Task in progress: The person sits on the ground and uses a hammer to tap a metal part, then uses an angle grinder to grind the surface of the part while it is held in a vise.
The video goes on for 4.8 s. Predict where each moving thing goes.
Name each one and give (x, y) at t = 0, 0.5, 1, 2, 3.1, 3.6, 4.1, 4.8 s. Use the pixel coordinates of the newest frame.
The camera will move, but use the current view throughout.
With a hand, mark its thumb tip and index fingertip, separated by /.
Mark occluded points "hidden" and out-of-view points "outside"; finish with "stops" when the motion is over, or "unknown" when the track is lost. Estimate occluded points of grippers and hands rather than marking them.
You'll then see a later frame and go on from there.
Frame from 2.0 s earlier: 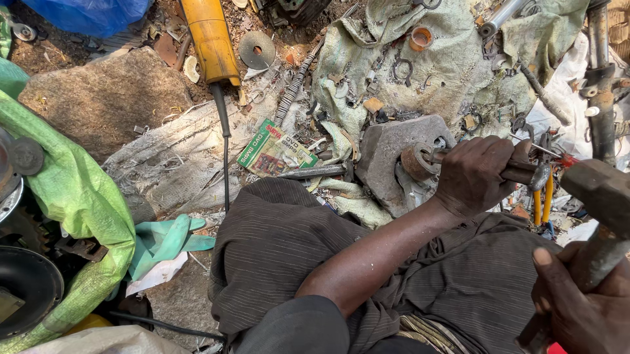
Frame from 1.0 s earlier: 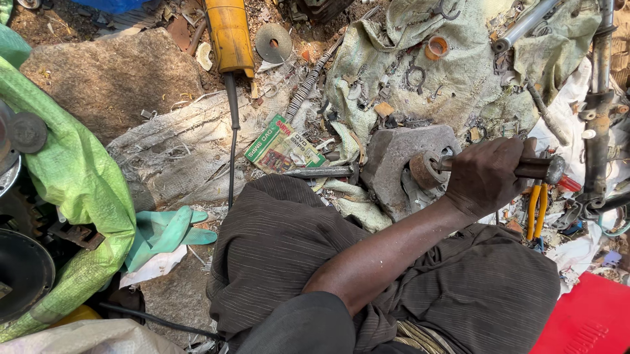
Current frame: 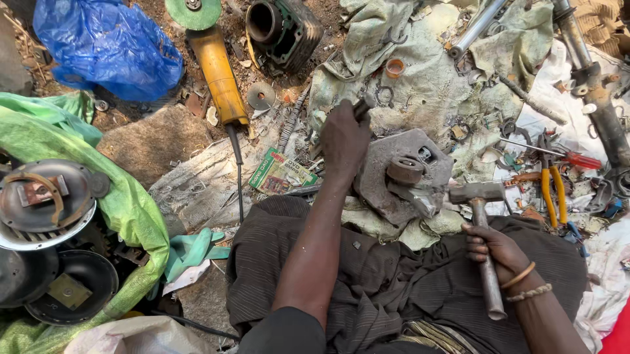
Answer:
steel hammer with metal handle: (482, 236) (466, 239) (468, 249) (463, 247) stops
dark steel chisel: (352, 115) (318, 133) stops
grey metal part with rusty pulley: (408, 179) (408, 179) (408, 179) (408, 179) (398, 186) (402, 178) (403, 167) (399, 166)
left hand: (367, 117)/(357, 119) (385, 244)/(376, 232) (427, 243)/(390, 235) outside (408, 219)/(402, 161) (401, 203)/(397, 156) (419, 180)/(393, 140) (405, 188)/(392, 144)
right hand: (461, 218)/(459, 219) (443, 264)/(453, 240) (440, 258)/(431, 244) (429, 261)/(438, 251) (399, 220)/(403, 193) (404, 216)/(407, 187) (410, 199)/(413, 178) (406, 202)/(406, 174)

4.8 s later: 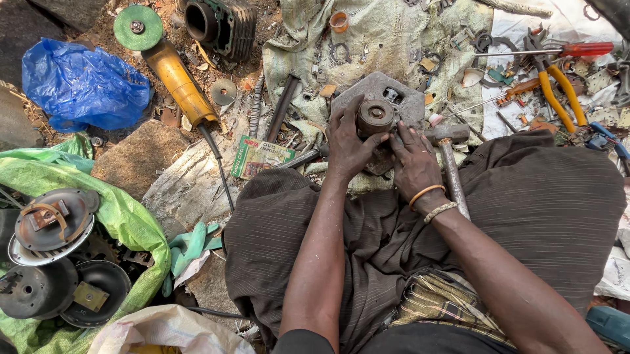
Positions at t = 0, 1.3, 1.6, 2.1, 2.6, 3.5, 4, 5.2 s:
grey metal part with rusty pulley: (377, 120) (376, 117) (371, 110) (407, 155) (423, 151) (405, 147) stops
left hand: (388, 140)/(361, 99) outside outside (363, 225)/(326, 198) (442, 194)/(389, 158) (406, 179)/(384, 154) (392, 177)/(396, 161) (400, 192)/(372, 163)
right hand: (391, 154)/(382, 125) (418, 166)/(435, 138) (351, 132)/(376, 79) (434, 127)/(416, 120) (463, 116)/(431, 120) (457, 120)/(439, 118) (455, 123)/(433, 122) (459, 121)/(420, 118)

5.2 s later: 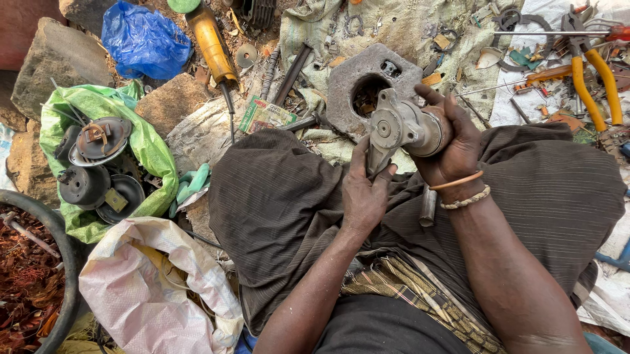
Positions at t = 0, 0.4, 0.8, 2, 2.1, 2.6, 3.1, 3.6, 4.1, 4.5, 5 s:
grey metal part with rusty pulley: (407, 129) (395, 142) (397, 143) (395, 95) (396, 98) (388, 95) (389, 86) (416, 102) (399, 87) (380, 90) (369, 86)
yellow angle grinder with green disc: (209, 41) (209, 41) (209, 41) (209, 41) (209, 41) (209, 41) (209, 41) (206, 37) (215, 64) (221, 64) (202, 60)
left hand: (392, 170)/(369, 138) (384, 168)/(355, 126) (398, 171)/(357, 120) (409, 114)/(362, 86) (412, 122)/(363, 94) (384, 129)/(365, 109) (323, 89)/(312, 91) (254, 61)/(204, 56) (247, 91)/(222, 92) (257, 99)/(233, 93) (240, 90)/(229, 84)
right hand: (455, 99)/(417, 94) (437, 105)/(402, 116) (435, 103)/(401, 117) (406, 89)/(415, 55) (406, 94)/(413, 62) (384, 115)/(395, 78) (383, 115)/(405, 66) (398, 239)/(402, 229) (368, 110)/(413, 44) (369, 116)/(386, 47) (411, 137)/(432, 112)

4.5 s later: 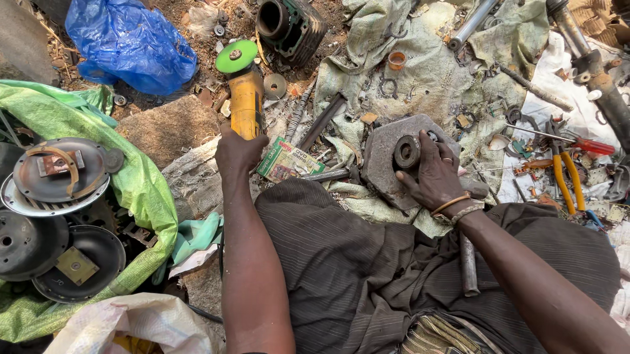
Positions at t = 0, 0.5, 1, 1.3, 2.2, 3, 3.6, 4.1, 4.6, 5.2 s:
yellow angle grinder with green disc: (245, 98) (233, 93) (437, 181) outside (570, 113) (614, 147) (539, 137) outside (585, 140) (519, 150)
left hand: (267, 139)/(234, 126) (258, 130)/(238, 118) (413, 270)/(351, 209) outside (625, 215)/(589, 171) (409, 164)/(418, 118) (384, 169)/(383, 124) outside/(438, 337) outside outside/(436, 350)
right hand: (389, 176)/(416, 118) (436, 205)/(445, 181) (473, 245)/(435, 179) outside (522, 136)/(573, 79) (565, 167)/(609, 145) (531, 176)/(564, 132) (562, 117)/(597, 89) (548, 154)/(594, 122) (526, 174)/(540, 143)

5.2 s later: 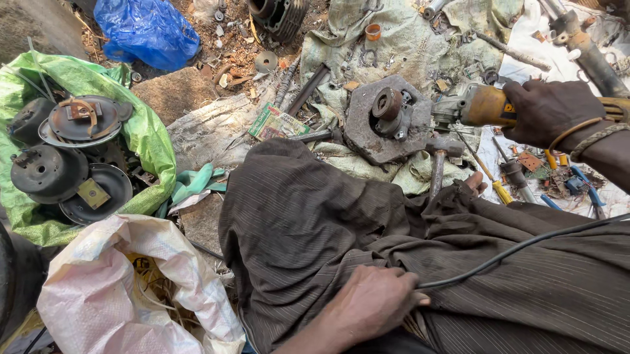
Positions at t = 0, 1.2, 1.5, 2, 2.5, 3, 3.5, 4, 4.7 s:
yellow angle grinder with green disc: (492, 106) (481, 107) (480, 107) (483, 110) (513, 92) (482, 88) (498, 113) (488, 114) (487, 118)
left hand: (433, 300)/(408, 288) (285, 236)/(293, 251) (285, 237)/(293, 252) (287, 240)/(294, 254) (439, 205)/(434, 200) (533, 170)/(491, 146) (293, 190)/(280, 177) (282, 193)/(277, 188) (283, 195)/(279, 191)
right hand: (504, 133)/(516, 101) (494, 136)/(498, 97) (494, 136)/(494, 93) (498, 139)/(499, 97) (493, 111)/(519, 89) (473, 127)/(489, 104) (512, 149)/(518, 108) (496, 144)/(491, 103) (501, 148)/(501, 106)

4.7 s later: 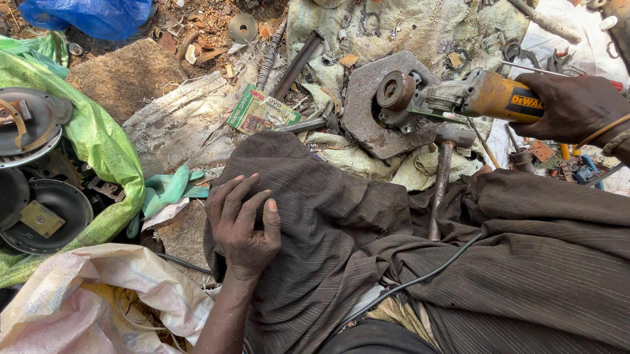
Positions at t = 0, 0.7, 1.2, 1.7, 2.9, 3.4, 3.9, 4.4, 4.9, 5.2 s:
yellow angle grinder with green disc: (498, 97) (498, 95) (498, 95) (497, 96) (506, 88) (504, 90) (506, 91) (494, 95) (482, 98) (476, 99)
right hand: (510, 133)/(515, 83) (511, 131)/(517, 85) (512, 129)/(518, 83) (513, 130)/(517, 83) (514, 126)/(518, 70) (512, 122)/(516, 78) (518, 123)/(524, 85) (512, 124)/(517, 84) (502, 127)/(506, 86) (499, 128)/(505, 96)

